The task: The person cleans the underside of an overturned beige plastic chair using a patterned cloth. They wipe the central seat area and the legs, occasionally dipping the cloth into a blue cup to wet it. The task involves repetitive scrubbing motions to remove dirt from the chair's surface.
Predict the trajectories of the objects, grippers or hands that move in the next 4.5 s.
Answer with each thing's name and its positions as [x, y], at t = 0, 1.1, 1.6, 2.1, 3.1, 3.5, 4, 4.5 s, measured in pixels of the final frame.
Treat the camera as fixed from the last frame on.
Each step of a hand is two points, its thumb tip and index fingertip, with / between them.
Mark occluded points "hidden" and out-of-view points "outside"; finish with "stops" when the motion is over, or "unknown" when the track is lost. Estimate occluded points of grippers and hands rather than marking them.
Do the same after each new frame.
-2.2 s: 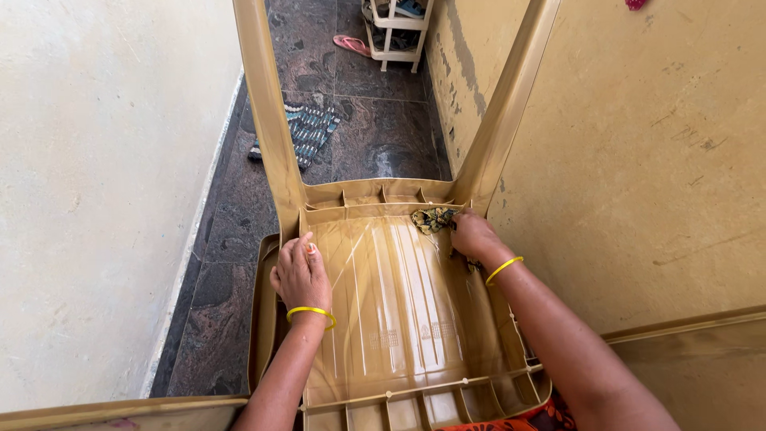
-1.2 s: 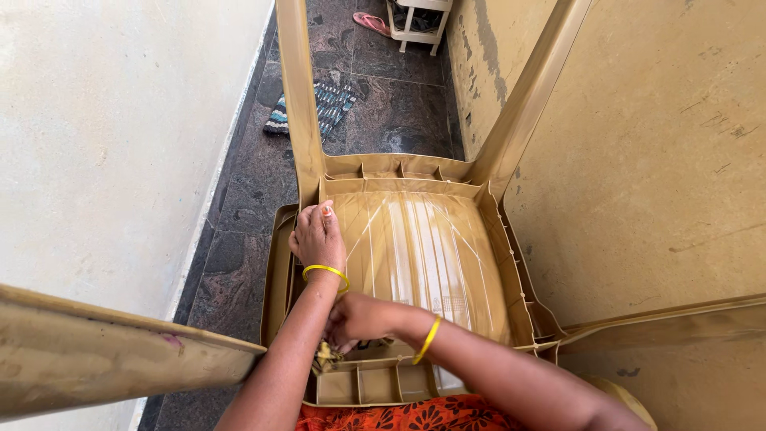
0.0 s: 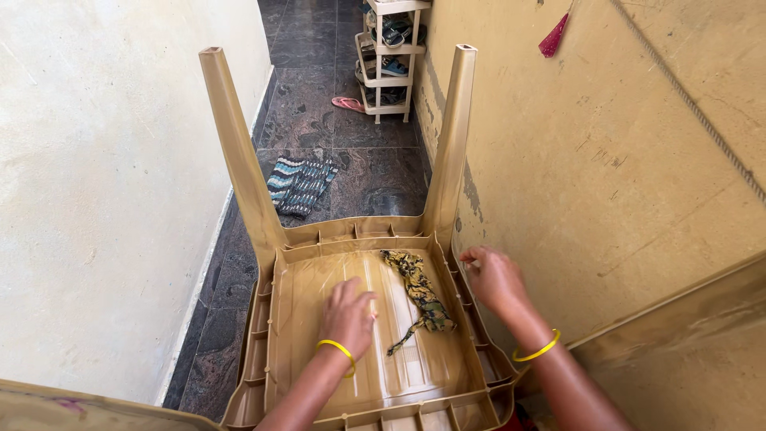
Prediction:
yellow and black patterned cloth: [419, 291] [448, 233] [454, 249] [461, 265] [459, 270] [428, 290] [412, 286] [492, 260]
left hand: [373, 315]/[373, 297] [444, 231]/[445, 226] [450, 279]/[450, 269] [458, 247]/[463, 248] [470, 311]/[469, 298] [412, 293]/[406, 273] [326, 343]/[320, 311] [332, 346]/[327, 311]
right hand: [472, 266]/[466, 257] [501, 244]/[512, 226] [493, 249]/[497, 231] [495, 244]/[502, 229] [498, 246]/[501, 233] [489, 250]/[490, 235] [441, 304]/[431, 278] [505, 259]/[508, 244]

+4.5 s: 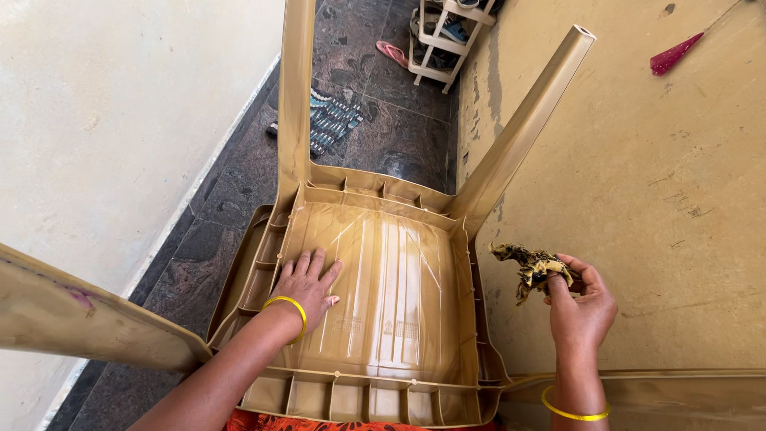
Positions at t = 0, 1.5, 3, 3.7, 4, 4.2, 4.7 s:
yellow and black patterned cloth: [535, 268] [491, 318] [475, 307] [437, 240] [442, 247] [442, 347] [287, 346]
left hand: [335, 297]/[338, 260] [334, 303]/[341, 261] [314, 267]/[292, 222] [315, 268]/[297, 223] [317, 263]/[296, 219] [315, 249]/[287, 216] [298, 230]/[278, 213]
right hand: [550, 272]/[557, 258] [503, 331]/[515, 301] [515, 317]/[513, 309] [432, 251]/[438, 235] [453, 273]/[444, 251] [463, 354]/[449, 346] [298, 351]/[285, 343]

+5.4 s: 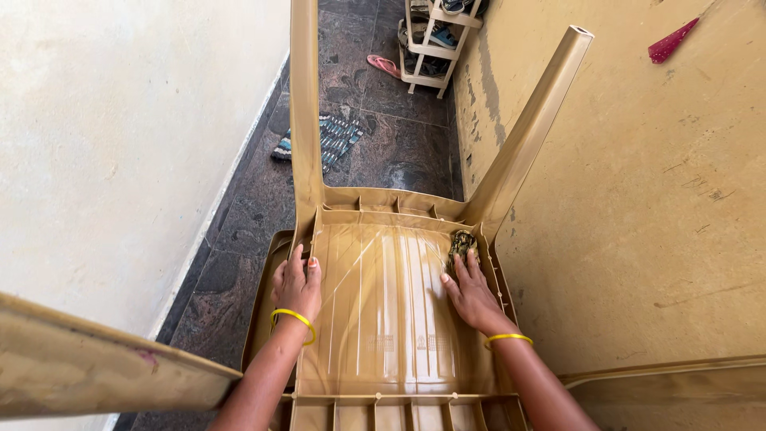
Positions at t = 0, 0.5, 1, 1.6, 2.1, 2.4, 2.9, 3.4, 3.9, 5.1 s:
yellow and black patterned cloth: [462, 245] [369, 241] [325, 302] [471, 365] [385, 290] [393, 293] [322, 208] [303, 210] [301, 245] [286, 282]
left hand: [316, 263]/[299, 247] [298, 254]/[297, 246] [289, 250]/[291, 241] [300, 252]/[296, 242] [341, 279]/[341, 260] [381, 286]/[383, 261] [305, 215]/[299, 211] [294, 224]/[284, 230] [279, 252]/[267, 245] [282, 286]/[278, 273]
right hand: [444, 277]/[458, 255] [354, 283]/[363, 254] [348, 323]/[327, 325] [479, 340]/[468, 351] [437, 310]/[423, 295] [437, 314]/[427, 298] [433, 304]/[426, 296] [432, 303]/[425, 296] [434, 300]/[428, 294] [438, 295]/[431, 289]

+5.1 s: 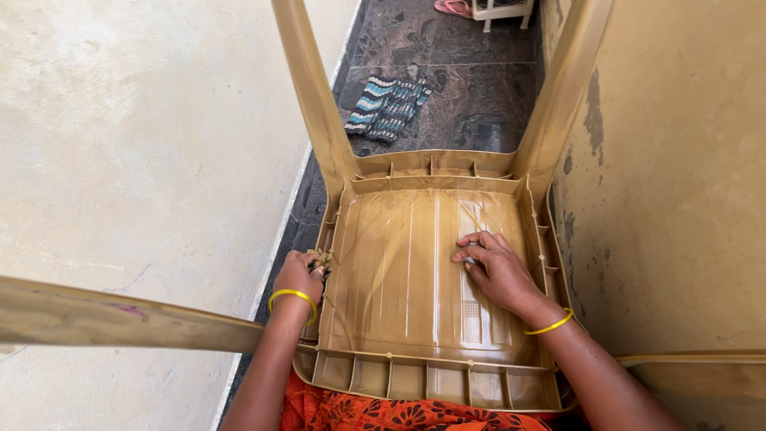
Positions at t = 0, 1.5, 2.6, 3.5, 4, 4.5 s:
yellow and black patterned cloth: [320, 261] [364, 200] [449, 272] [379, 184] [353, 141] outside
left hand: [321, 264]/[317, 253] [358, 219]/[357, 214] [382, 265]/[387, 240] [353, 258]/[333, 231] [348, 261]/[329, 235] [348, 265]/[330, 238]
right hand: [469, 266]/[460, 260] [472, 270]/[462, 264] [509, 235]/[500, 225] [397, 177]/[390, 167] [349, 123]/[343, 116] outside

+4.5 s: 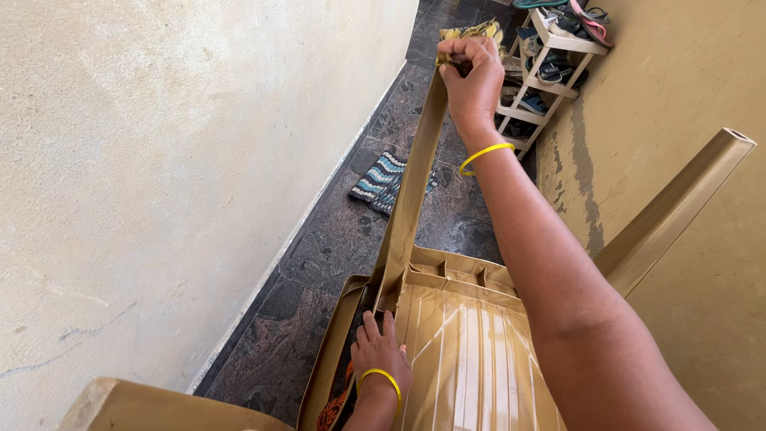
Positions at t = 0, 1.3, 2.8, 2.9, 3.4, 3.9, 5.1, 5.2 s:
yellow and black patterned cloth: [470, 40] [429, 348] outside outside outside outside [408, 379] [416, 298]
left hand: [400, 351]/[383, 312] [401, 363]/[388, 311] [400, 352]/[391, 311] [398, 351]/[389, 310] [398, 350]/[390, 309] [396, 347]/[389, 307] [401, 319]/[394, 304] [403, 319]/[393, 303]
right hand: [442, 70]/[442, 54] [433, 319]/[428, 308] outside outside/[479, 430] outside outside [418, 361]/[410, 350] [424, 321]/[416, 312]

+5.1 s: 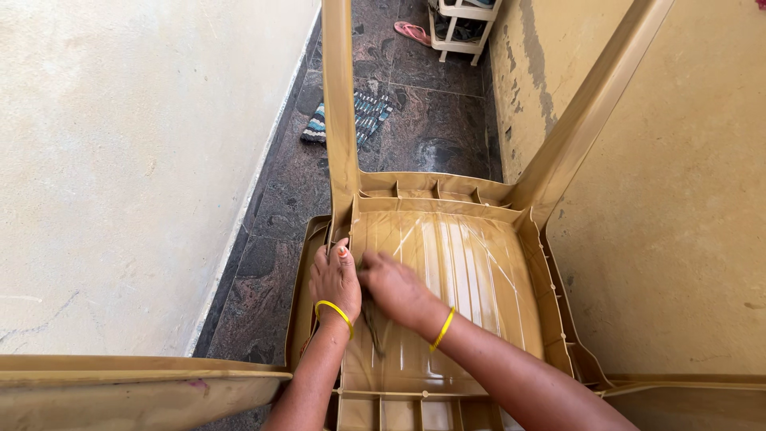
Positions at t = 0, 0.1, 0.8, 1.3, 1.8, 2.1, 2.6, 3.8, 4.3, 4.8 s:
yellow and black patterned cloth: [369, 305] [366, 230] [497, 225] [536, 372] [382, 375] [427, 324] [483, 263] [562, 132] [613, 14] [517, 209]
left hand: [346, 251]/[343, 240] [349, 250]/[343, 240] [357, 251]/[340, 242] [360, 253]/[340, 243] [355, 250]/[340, 241] [343, 243]/[340, 244] [416, 292]/[415, 265] [555, 147]/[560, 136] [598, 37]/[598, 20] [507, 212]/[508, 203]
right hand: [370, 286]/[362, 278] [372, 249]/[365, 242] [502, 246]/[502, 242] [537, 357]/[536, 354] [390, 371]/[387, 374] [440, 320]/[429, 309] [556, 286]/[546, 275] [538, 273]/[541, 244] [537, 273]/[536, 249] [542, 270]/[544, 251]

